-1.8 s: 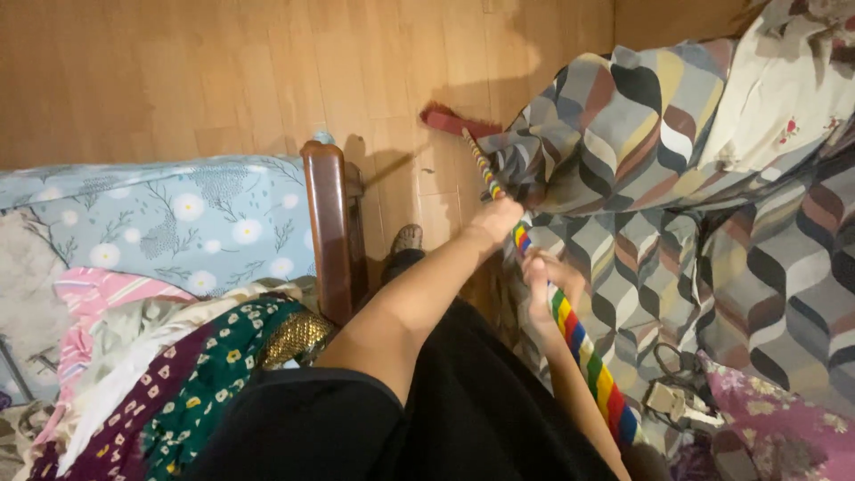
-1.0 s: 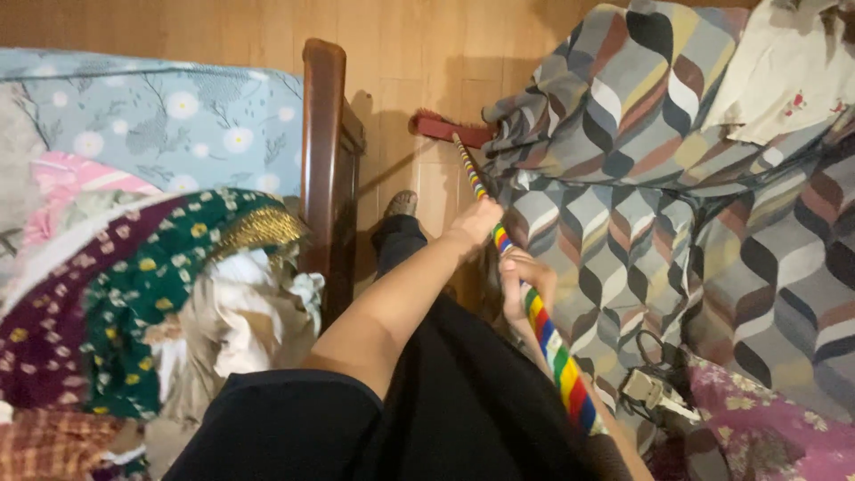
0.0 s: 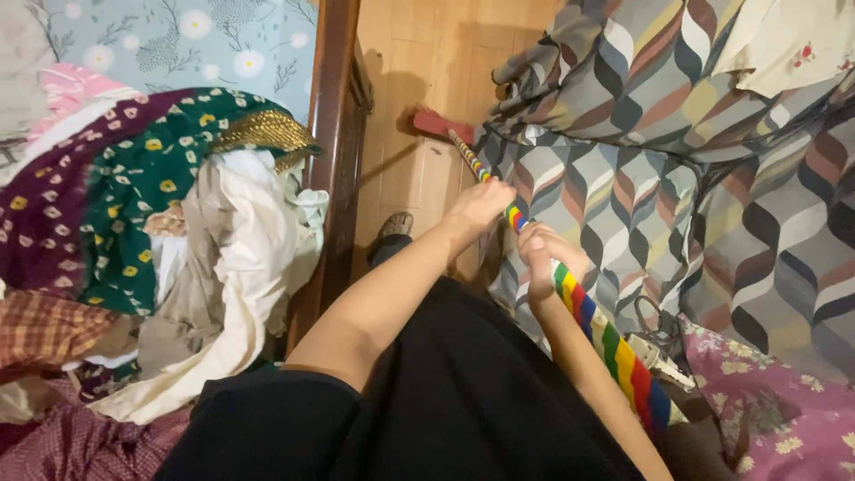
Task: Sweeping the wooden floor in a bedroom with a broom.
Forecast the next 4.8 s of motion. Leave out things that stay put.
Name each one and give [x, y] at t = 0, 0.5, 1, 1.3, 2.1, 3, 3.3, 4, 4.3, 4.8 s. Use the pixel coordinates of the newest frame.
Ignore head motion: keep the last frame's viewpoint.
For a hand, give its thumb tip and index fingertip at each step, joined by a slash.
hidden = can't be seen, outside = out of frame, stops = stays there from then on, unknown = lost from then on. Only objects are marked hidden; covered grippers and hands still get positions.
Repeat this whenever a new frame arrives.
red broom with multicolored striped handle: [516, 216] [467, 129] [427, 95] [436, 130] [467, 231] [504, 331] [477, 299] [455, 281] [464, 301] [482, 351]
left hand: [501, 203]/[502, 204] [461, 126]/[471, 124] [432, 98]/[427, 90] [427, 125]/[433, 124] [456, 211]/[460, 212] [488, 294]/[491, 292] [470, 255]/[472, 255] [443, 254]/[444, 255] [446, 276]/[453, 271] [467, 319]/[472, 316]
right hand: [533, 242]/[532, 265] [458, 134]/[460, 125] [424, 97]/[426, 85] [429, 127]/[432, 149] [472, 254]/[468, 271] [523, 391]/[520, 402] [489, 362]/[482, 357] [465, 322]/[450, 326] [482, 344]/[479, 360] [504, 403]/[504, 420]

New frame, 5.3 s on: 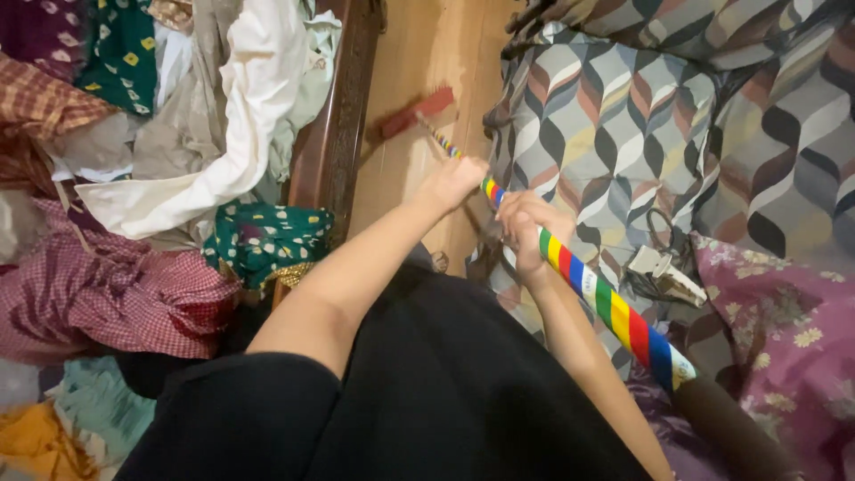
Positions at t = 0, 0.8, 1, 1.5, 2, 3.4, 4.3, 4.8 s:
red broom with multicolored striped handle: [493, 191] [490, 118] [496, 133] [493, 172] [478, 237] [480, 307] [438, 234] [417, 270]
left hand: [474, 179]/[478, 177] [477, 114]/[480, 108] [483, 130]/[489, 123] [479, 168]/[485, 165] [464, 225]/[468, 223] [471, 292]/[468, 277] [434, 216]/[433, 211] [409, 250]/[412, 247]
right hand: [519, 214]/[511, 235] [484, 118]/[485, 121] [496, 123]/[495, 126] [498, 156]/[492, 161] [478, 253]/[474, 259] [492, 352]/[487, 345] [433, 283]/[433, 271] [400, 308]/[400, 317]

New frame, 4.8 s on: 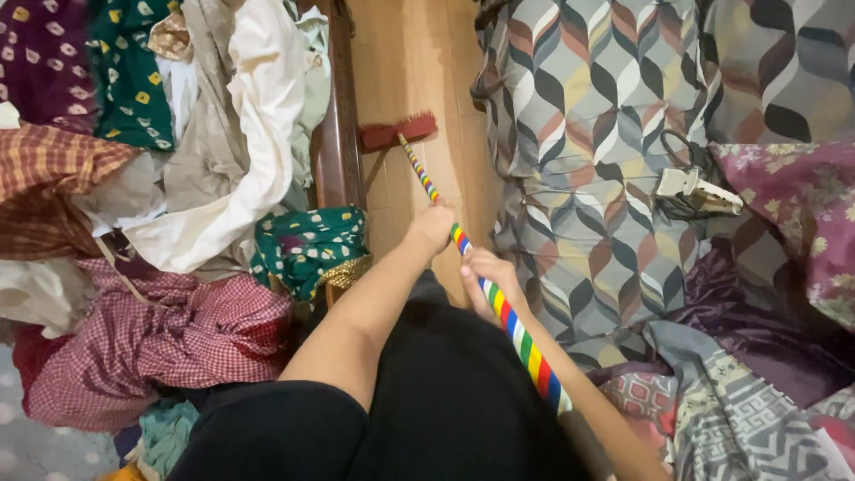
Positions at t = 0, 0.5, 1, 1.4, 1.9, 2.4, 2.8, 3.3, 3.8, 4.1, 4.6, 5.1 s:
red broom with multicolored striped handle: [460, 238] [489, 283] [522, 351] [534, 386] [542, 380] [496, 310] [493, 271] [497, 278] [501, 339] [522, 369] [531, 416] [547, 468]
left hand: [441, 227]/[442, 224] [473, 257]/[473, 254] [500, 319]/[503, 315] [513, 354]/[513, 350] [517, 339]/[517, 337] [472, 280]/[469, 248] [477, 243]/[478, 230] [483, 255]/[488, 249] [485, 308]/[488, 304] [503, 336]/[505, 331] [512, 378]/[514, 369] [521, 422]/[522, 412]
right hand: [463, 268]/[466, 277] [497, 319]/[500, 333] [542, 399]/[537, 410] [556, 436]/[551, 448] [584, 448]/[575, 463] [520, 369]/[519, 382] [494, 330]/[486, 323] [489, 323]/[499, 336] [512, 396]/[505, 412] [547, 426]/[538, 449] [559, 480]/outside outside

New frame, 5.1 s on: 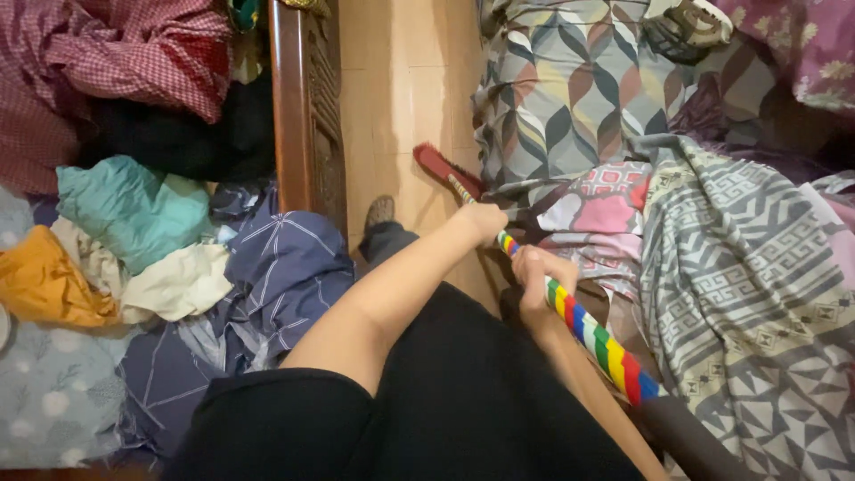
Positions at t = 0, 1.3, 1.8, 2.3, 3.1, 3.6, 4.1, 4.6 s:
red broom with multicolored striped handle: [508, 243] [465, 119] [458, 160] [477, 239] [515, 347] [483, 268] [447, 212] [454, 231]
left hand: [487, 239]/[489, 232] [450, 119]/[454, 114] [445, 152]/[447, 150] [462, 223]/[461, 218] [488, 321]/[486, 313] [466, 230]/[472, 226] [439, 180]/[440, 177] [443, 209]/[442, 206]
right hand: [533, 249]/[529, 282] [488, 117]/[472, 122] [483, 156]/[475, 196] [503, 266]/[501, 295] [557, 403]/[558, 431] [509, 339]/[499, 313] [456, 248]/[455, 224] [483, 264]/[476, 281]

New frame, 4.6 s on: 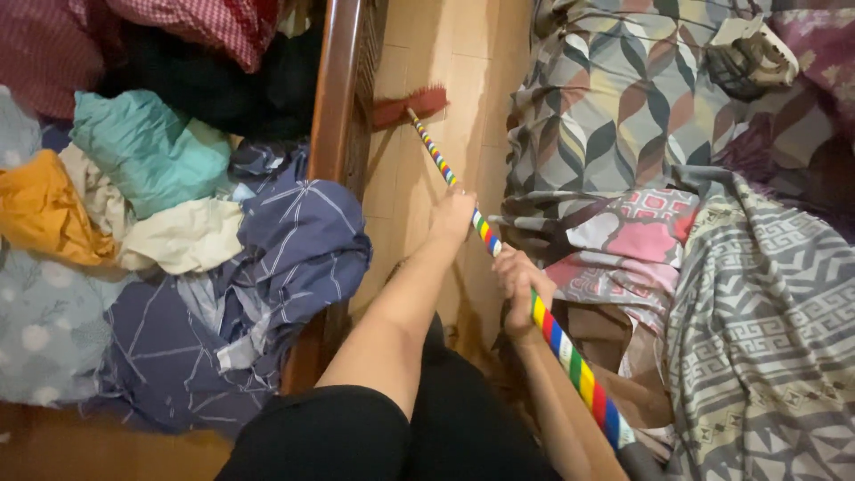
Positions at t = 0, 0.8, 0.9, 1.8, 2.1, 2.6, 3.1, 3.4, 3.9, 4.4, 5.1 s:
red broom with multicolored striped handle: [485, 232] [522, 327] [527, 338] [537, 393] [499, 383] [494, 380] [536, 396] [530, 409] [501, 346] [493, 373] [480, 476]
left hand: [471, 207]/[470, 204] [493, 285]/[493, 281] [504, 294]/[501, 295] [504, 345]/[505, 341] [462, 341]/[464, 336] [465, 348]/[466, 337] [509, 357]/[510, 355] [504, 361]/[504, 361] [500, 300]/[494, 295] [487, 325]/[488, 323] [474, 413]/[476, 410]
right hand: [525, 275]/[509, 291] [577, 401]/[577, 410] [580, 423]/[579, 432] outside outside/[579, 472] [550, 455]/[563, 459] outside outside [504, 443]/[508, 437] [492, 450]/[492, 454] outside

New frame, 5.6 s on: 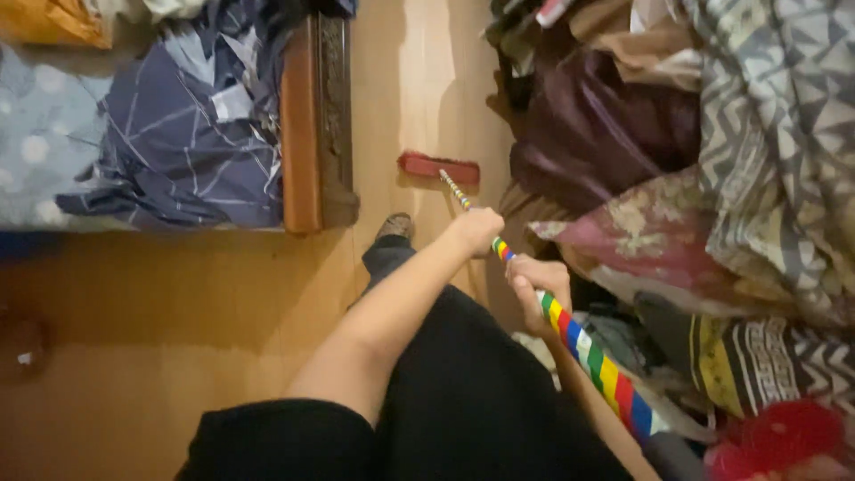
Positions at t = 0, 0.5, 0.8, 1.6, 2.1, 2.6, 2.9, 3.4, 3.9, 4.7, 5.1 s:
red broom with multicolored striped handle: [501, 249] [507, 211] [487, 179] [479, 233] [472, 297] [441, 352] [433, 382] [431, 307] [402, 259] [413, 358] [427, 423]
left hand: [487, 241]/[487, 237] [491, 197]/[490, 199] [483, 168]/[485, 166] [479, 227]/[483, 229] [474, 271]/[473, 271] [442, 320]/[441, 320] [434, 347]/[431, 346] [438, 277]/[437, 277] [405, 235]/[406, 236] [418, 327]/[415, 327] [426, 375]/[424, 377]
right hand: [518, 277]/[517, 289] [527, 233]/[525, 252] [480, 190]/[479, 204] [469, 225]/[467, 251] [461, 328]/[461, 344] [422, 412]/[430, 421] [415, 450]/[424, 463] [418, 373]/[420, 369] [387, 295]/[387, 316] [404, 415]/[395, 439] outside

